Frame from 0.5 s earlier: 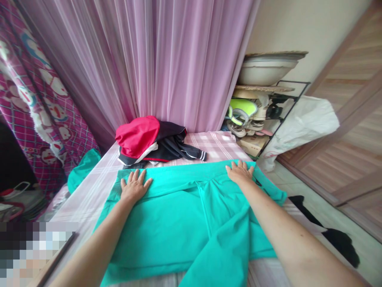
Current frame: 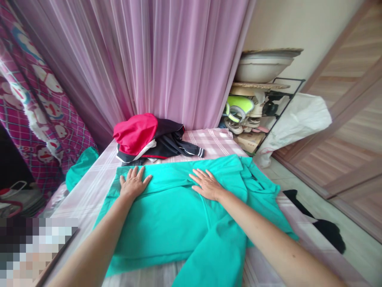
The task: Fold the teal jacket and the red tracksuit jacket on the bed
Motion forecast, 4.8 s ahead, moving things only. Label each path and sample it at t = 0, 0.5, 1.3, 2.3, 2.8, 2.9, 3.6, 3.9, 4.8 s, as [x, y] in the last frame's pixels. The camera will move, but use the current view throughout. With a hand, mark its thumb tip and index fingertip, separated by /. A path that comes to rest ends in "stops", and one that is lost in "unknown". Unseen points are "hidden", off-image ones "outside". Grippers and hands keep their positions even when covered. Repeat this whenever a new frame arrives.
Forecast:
right hand: [192, 187]/[189, 176] [204, 186]/[197, 186] [181, 181]/[181, 179] [197, 186]/[192, 184] [197, 182]/[195, 183] [200, 182]/[196, 182] [204, 187]/[200, 190] [186, 165]/[183, 160] [177, 178]/[179, 169]

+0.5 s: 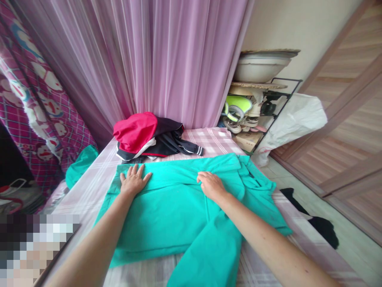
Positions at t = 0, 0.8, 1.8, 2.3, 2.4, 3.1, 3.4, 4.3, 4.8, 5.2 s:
right hand: [203, 184]/[196, 184] [181, 179]/[180, 176] [196, 183]/[191, 182] [197, 179]/[195, 180] [200, 179]/[195, 180] [203, 184]/[199, 187] [185, 163]/[183, 158] [177, 176]/[178, 166] [177, 168]/[178, 162] [218, 161]/[223, 157]

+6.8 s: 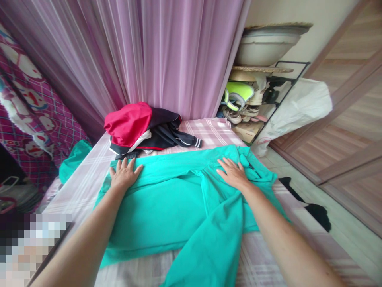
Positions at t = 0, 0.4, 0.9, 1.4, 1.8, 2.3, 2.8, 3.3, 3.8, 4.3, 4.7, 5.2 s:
right hand: [218, 169]/[217, 161] [229, 157]/[229, 151] [232, 146]/[233, 141] [228, 144]/[228, 142] [199, 156]/[198, 149] [213, 150]/[217, 146] [226, 163]/[222, 162] [228, 169]/[223, 169] [228, 169]/[223, 169] [235, 165]/[226, 166] [228, 163]/[224, 162] [211, 153]/[207, 147]

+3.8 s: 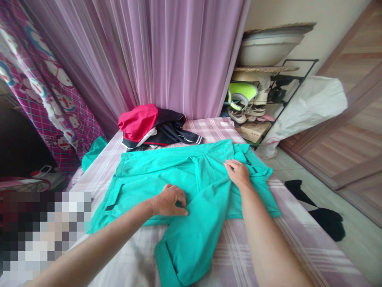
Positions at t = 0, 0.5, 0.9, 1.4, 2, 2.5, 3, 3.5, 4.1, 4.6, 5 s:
teal jacket: [188, 183] [189, 184] [184, 183] [189, 184] [186, 186] [185, 188] [185, 188] [182, 188] [186, 188] stops
left hand: [189, 213]/[183, 213] [169, 166]/[163, 171] [154, 149]/[147, 151] [154, 162]/[155, 157] [161, 167]/[159, 159] unknown
right hand: [225, 164]/[222, 164] [230, 159]/[223, 160] [225, 158]/[222, 157] [209, 148]/[207, 143] [175, 162]/[176, 155] [218, 153]/[218, 148] [189, 152]/[191, 148] [207, 147]/[212, 144] [183, 161]/[186, 155] stops

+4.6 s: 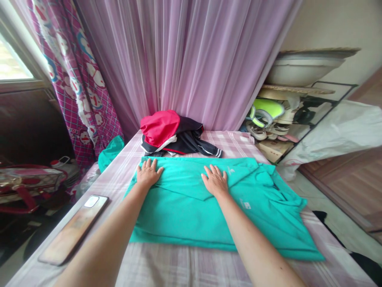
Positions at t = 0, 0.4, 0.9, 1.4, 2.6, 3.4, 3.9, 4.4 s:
left hand: [162, 167]/[155, 160] [163, 165]/[154, 162] [158, 160]/[151, 161] [170, 169]/[162, 160] [168, 169]/[161, 160] [169, 169]/[161, 161] [169, 169]/[161, 161] [174, 182]/[170, 170]
right hand: [203, 174]/[204, 167] [203, 174]/[204, 167] [203, 174]/[204, 167] [203, 174]/[204, 167] [237, 161]/[242, 161] [211, 164]/[213, 158] [226, 174]/[228, 167] [235, 174]/[237, 169]

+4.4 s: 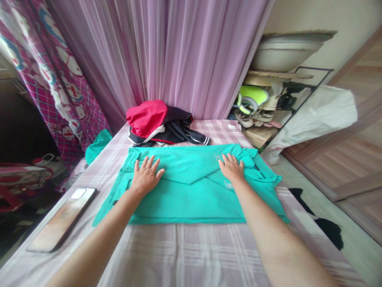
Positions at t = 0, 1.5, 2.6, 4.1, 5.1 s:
left hand: [162, 170]/[159, 160] [121, 198]/[120, 187] [114, 200]/[113, 192] [118, 195]/[119, 197] [144, 202]/[146, 189]
right hand: [221, 160]/[223, 155] [206, 200]/[204, 189] [208, 198]/[206, 188] [207, 201]/[203, 190] [215, 196]/[217, 186]

